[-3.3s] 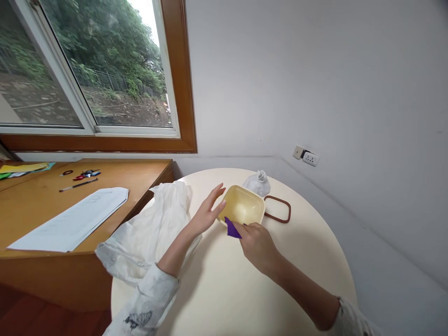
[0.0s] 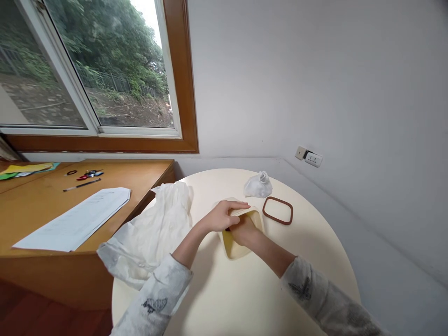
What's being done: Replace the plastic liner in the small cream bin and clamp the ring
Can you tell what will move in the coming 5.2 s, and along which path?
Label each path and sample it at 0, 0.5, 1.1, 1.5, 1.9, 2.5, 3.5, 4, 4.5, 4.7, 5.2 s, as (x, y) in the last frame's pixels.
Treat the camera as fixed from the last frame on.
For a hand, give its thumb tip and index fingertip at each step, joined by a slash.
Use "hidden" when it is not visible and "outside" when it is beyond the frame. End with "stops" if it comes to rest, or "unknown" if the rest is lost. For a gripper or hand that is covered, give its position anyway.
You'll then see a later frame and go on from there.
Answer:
small cream bin: (242, 235) (240, 221) (224, 203) stops
purple cloth: (229, 228) (272, 266) (273, 238) (275, 238) (282, 228) (267, 213) (260, 253) (242, 270) (248, 278) (248, 266) (255, 276)
brown clamp ring: (278, 211) (278, 211) (278, 211) (278, 211) (278, 211) (278, 205) (268, 239) (252, 246) (245, 247) (253, 245) (245, 252)
left hand: (236, 220)/(251, 207) (232, 208)/(245, 197) (212, 192)/(213, 181) (210, 192)/(208, 185) (205, 193)/(204, 188) (203, 213)/(199, 206) (242, 236)/(245, 236) (240, 235)/(239, 244) (230, 230)/(236, 238) (235, 234)/(239, 241) (228, 228)/(234, 238)
right hand: (232, 232)/(225, 226) (278, 254)/(265, 268) (273, 232)/(270, 231) (277, 230)/(274, 227) (285, 221)/(282, 222) (271, 214)/(267, 211) (262, 252)/(258, 250) (245, 271)/(244, 275) (252, 279)/(250, 282) (252, 269)/(251, 273) (257, 282)/(254, 278)

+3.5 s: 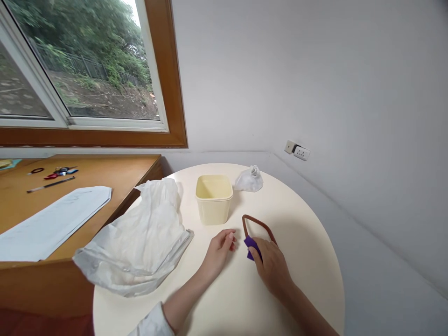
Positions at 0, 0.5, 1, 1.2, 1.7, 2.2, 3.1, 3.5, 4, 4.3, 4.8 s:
purple cloth: (252, 248) (235, 267) (240, 274) (241, 262) (247, 272) (245, 265) (245, 269) (242, 268) (257, 252) (255, 246) (269, 228)
brown clamp ring: (260, 234) (245, 243) (238, 245) (246, 241) (238, 250) (247, 237) (242, 243) (243, 242) (237, 247) (234, 246) (237, 251)
left hand: (234, 233)/(237, 232) (232, 232)/(231, 241) (222, 227)/(228, 235) (226, 230)/(231, 237) (219, 225)/(225, 235) (227, 231)/(235, 235) (225, 229)/(227, 243) (222, 229)/(226, 239) (218, 224)/(213, 239) stops
right hand: (254, 247)/(250, 245) (238, 267)/(236, 272) (244, 275)/(242, 278) (244, 265)/(243, 269) (250, 277)/(247, 274) (248, 268)/(247, 268) (245, 276)/(246, 271) (242, 274)/(245, 269) (264, 260)/(254, 262) (270, 254)/(253, 252) (274, 227)/(267, 221)

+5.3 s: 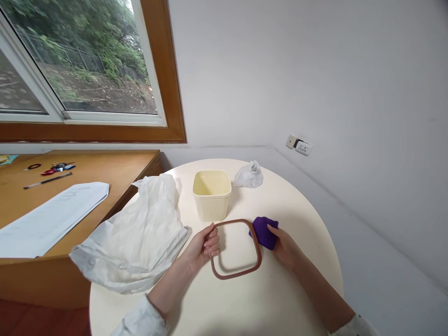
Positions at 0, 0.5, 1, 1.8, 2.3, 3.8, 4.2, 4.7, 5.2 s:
purple cloth: (265, 231) (272, 226) (283, 212) (282, 207) stops
brown clamp ring: (235, 249) (234, 251) (233, 250) (237, 247) (236, 247) (245, 244) (248, 242) (251, 240) (271, 225)
left hand: (215, 223)/(210, 238) (215, 223)/(210, 238) (216, 223)/(210, 238) (217, 223)/(212, 238) (217, 223)/(211, 238) (219, 225)/(230, 232) stops
right hand: (270, 223)/(260, 221) (283, 217)/(278, 210) (278, 218)/(282, 208) (277, 212)/(282, 204) (277, 207)/(276, 200) (256, 223)/(251, 217) (259, 222)/(254, 217) (262, 221)/(257, 217) (284, 215)/(282, 212)

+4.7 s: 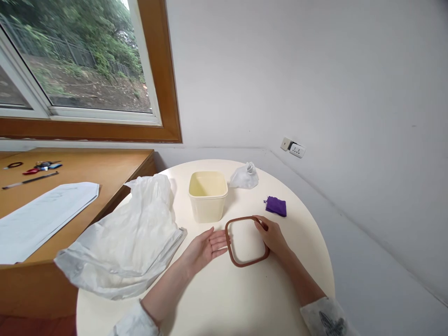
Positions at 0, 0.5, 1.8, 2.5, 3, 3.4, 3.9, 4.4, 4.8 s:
brown clamp ring: (247, 241) (266, 226) (282, 210) (279, 212) (278, 216) stops
large white plastic liner bag: (127, 241) (127, 241) (127, 241) (127, 241) (127, 241) (127, 241) (135, 242) (162, 255) (165, 258)
left hand: (216, 227)/(227, 233) (217, 229)/(224, 232) (218, 230)/(220, 232) (218, 231)/(218, 237) (199, 241)/(190, 257) (151, 241)/(147, 246) (132, 261)/(136, 246) (170, 273)/(181, 261) (127, 245)/(164, 220)
right hand: (258, 222)/(253, 218) (280, 216)/(277, 213) (296, 214)/(298, 210) (298, 214)/(299, 211) (296, 217)/(295, 210) (290, 220)/(286, 212) (284, 221)/(281, 214) stops

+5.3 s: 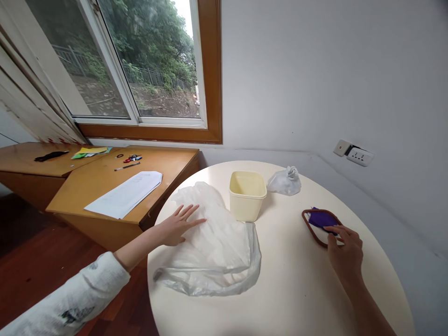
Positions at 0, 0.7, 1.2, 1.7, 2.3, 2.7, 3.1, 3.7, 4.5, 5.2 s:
large white plastic liner bag: (211, 243) (227, 257) (234, 251) (231, 250) (233, 249) (232, 249) (239, 250) (237, 250) (249, 242) (307, 170)
left hand: (181, 237)/(206, 220) (219, 254)/(218, 247) (223, 244)/(228, 231) (226, 240)/(230, 234) (226, 270)/(235, 244) (224, 245)/(224, 242) (233, 246)/(226, 246) (205, 241)/(208, 243) (193, 230)/(201, 229) (236, 178)/(234, 155)
right hand: (332, 236)/(326, 228) (263, 285)/(248, 262) (284, 244)/(276, 237) (253, 295)/(248, 256) (267, 254)/(256, 239) (269, 257)/(264, 257) (258, 268)/(248, 242) (274, 262)/(263, 257) (301, 253)/(294, 248) (386, 176)/(385, 162)

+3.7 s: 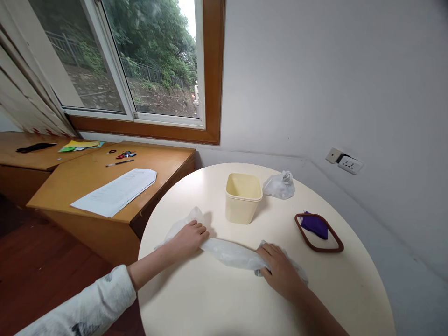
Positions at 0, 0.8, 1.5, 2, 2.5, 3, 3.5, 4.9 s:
small cream bin: (244, 198) (244, 198) (244, 198) (243, 201) (245, 207) (248, 211) (252, 213) (248, 224)
large white plastic liner bag: (231, 252) (243, 244) (303, 175) (294, 172) (257, 174) (256, 176) (257, 176) (265, 192)
left hand: (199, 242)/(202, 244) (188, 231)/(196, 230) (234, 180)/(233, 157) (239, 201)/(236, 187) (238, 205)/(230, 202) (239, 209)/(231, 205) (242, 200)/(233, 203) (223, 171)/(221, 181)
right hand: (268, 265)/(256, 260) (293, 256)/(287, 251) (375, 184)/(374, 171) (342, 161)/(329, 151) (278, 163)/(268, 160) (278, 163)/(268, 161) (276, 163)/(265, 158) (299, 155)/(293, 162)

